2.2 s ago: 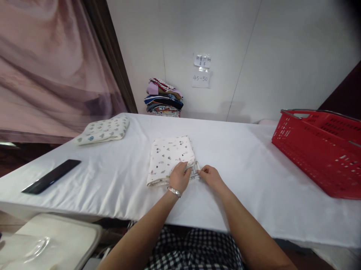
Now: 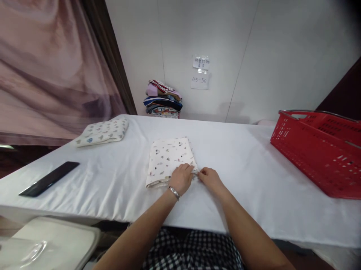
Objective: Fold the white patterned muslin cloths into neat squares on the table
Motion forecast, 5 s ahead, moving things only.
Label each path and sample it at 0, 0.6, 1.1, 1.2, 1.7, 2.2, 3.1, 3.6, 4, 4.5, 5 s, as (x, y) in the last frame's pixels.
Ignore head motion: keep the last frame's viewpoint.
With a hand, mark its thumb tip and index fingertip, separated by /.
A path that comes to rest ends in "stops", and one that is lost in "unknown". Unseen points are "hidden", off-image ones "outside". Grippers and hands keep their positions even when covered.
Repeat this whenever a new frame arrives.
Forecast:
left hand: (191, 173)/(195, 168) (193, 174)/(195, 170) (188, 166)/(188, 164) (187, 165)/(188, 162) (188, 168)/(191, 164) (191, 172)/(193, 170) (188, 167)/(188, 163) (186, 167)/(188, 163) (191, 173)/(192, 168) (193, 175)/(193, 169) (197, 181)/(197, 174)
right hand: (198, 173)/(200, 177) (197, 172)/(198, 167) (200, 168)/(201, 169) (198, 170)/(201, 174) (195, 176)/(195, 168) (199, 171)/(200, 161) (198, 171)/(199, 170) (197, 176)/(197, 177) (200, 170)/(202, 170) (201, 169)/(201, 166) (198, 170)/(200, 166)

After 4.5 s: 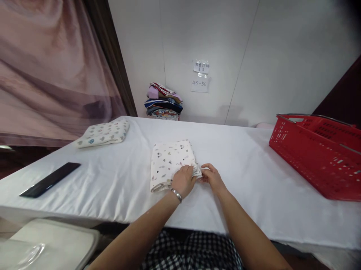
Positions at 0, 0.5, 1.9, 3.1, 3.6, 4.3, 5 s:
white muslin cloth with small dark prints: (174, 164) (174, 164) (169, 168) stops
left hand: (194, 177)/(194, 171) (198, 183)/(198, 175) (150, 180)/(147, 168) (191, 189)/(194, 174) (191, 191)/(193, 175) unknown
right hand: (202, 170)/(202, 168) (198, 171)/(200, 167) (193, 187)/(196, 171) (192, 172)/(190, 165) (176, 156)/(185, 149) (177, 156)/(184, 150) (175, 179)/(180, 167)

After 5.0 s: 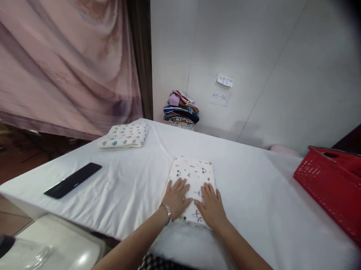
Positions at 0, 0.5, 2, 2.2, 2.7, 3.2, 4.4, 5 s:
white muslin cloth with small dark prints: (192, 187) (192, 189) (180, 185) (179, 187) (210, 171) (218, 173) (220, 174) (221, 175)
left hand: (191, 199)/(190, 185) (174, 187)/(169, 179) (188, 211)/(190, 198) (189, 217)/(190, 203) (198, 196)/(201, 187) (198, 191)/(199, 184) (208, 189)/(208, 186) (209, 192)/(208, 187)
right hand: (197, 201)/(201, 187) (207, 196)/(212, 184) (203, 170)/(203, 163) (203, 171)/(203, 167) (230, 173)/(231, 173) (243, 183)/(242, 185) (236, 191)/(231, 189) (237, 198)/(233, 189)

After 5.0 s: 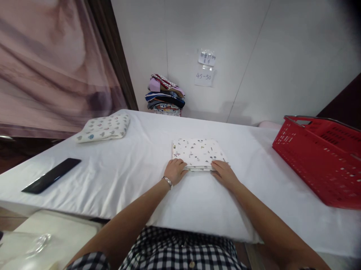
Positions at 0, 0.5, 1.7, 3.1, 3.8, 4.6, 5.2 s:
left hand: (187, 170)/(187, 166) (188, 170)/(187, 167) (193, 167)/(194, 165) (178, 174)/(182, 169) (190, 165)/(188, 157) (188, 155)/(184, 148) (188, 156)/(184, 149)
right hand: (214, 172)/(210, 165) (223, 164)/(219, 161) (216, 164)/(211, 162) unknown

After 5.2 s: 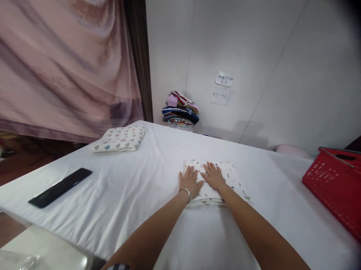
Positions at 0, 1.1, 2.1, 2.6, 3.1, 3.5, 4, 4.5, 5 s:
left hand: (203, 181)/(198, 171) (200, 172)/(195, 163) (191, 199)/(192, 192) (192, 199)/(193, 197) (206, 201)/(204, 188) (203, 202)/(202, 188) (209, 196)/(206, 185) (208, 197)/(206, 185) (206, 183)/(200, 172)
right hand: (202, 174)/(204, 165) (223, 171)/(226, 164) (211, 200)/(205, 195) (212, 201)/(207, 198) (213, 202)/(206, 198) (225, 199)/(219, 195) (240, 202)/(235, 193) (222, 186)/(219, 178) (210, 187)/(209, 177)

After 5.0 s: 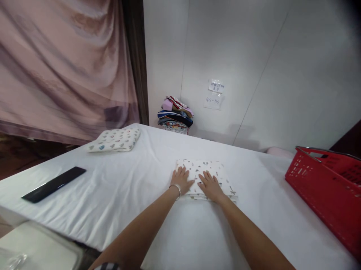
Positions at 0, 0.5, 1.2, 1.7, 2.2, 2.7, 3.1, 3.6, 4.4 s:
white muslin cloth with small dark prints: (203, 178) (203, 178) (203, 178) (203, 180) (204, 181) (204, 184) (204, 186) (201, 191) (194, 190)
right hand: (199, 184)/(199, 175) (208, 171)/(211, 165) (225, 179)/(230, 175) (228, 179)/(227, 187) (229, 186)/(231, 194) (229, 186)/(230, 196) (229, 190)/(232, 196) (227, 195)/(231, 193) (182, 176)/(183, 169)

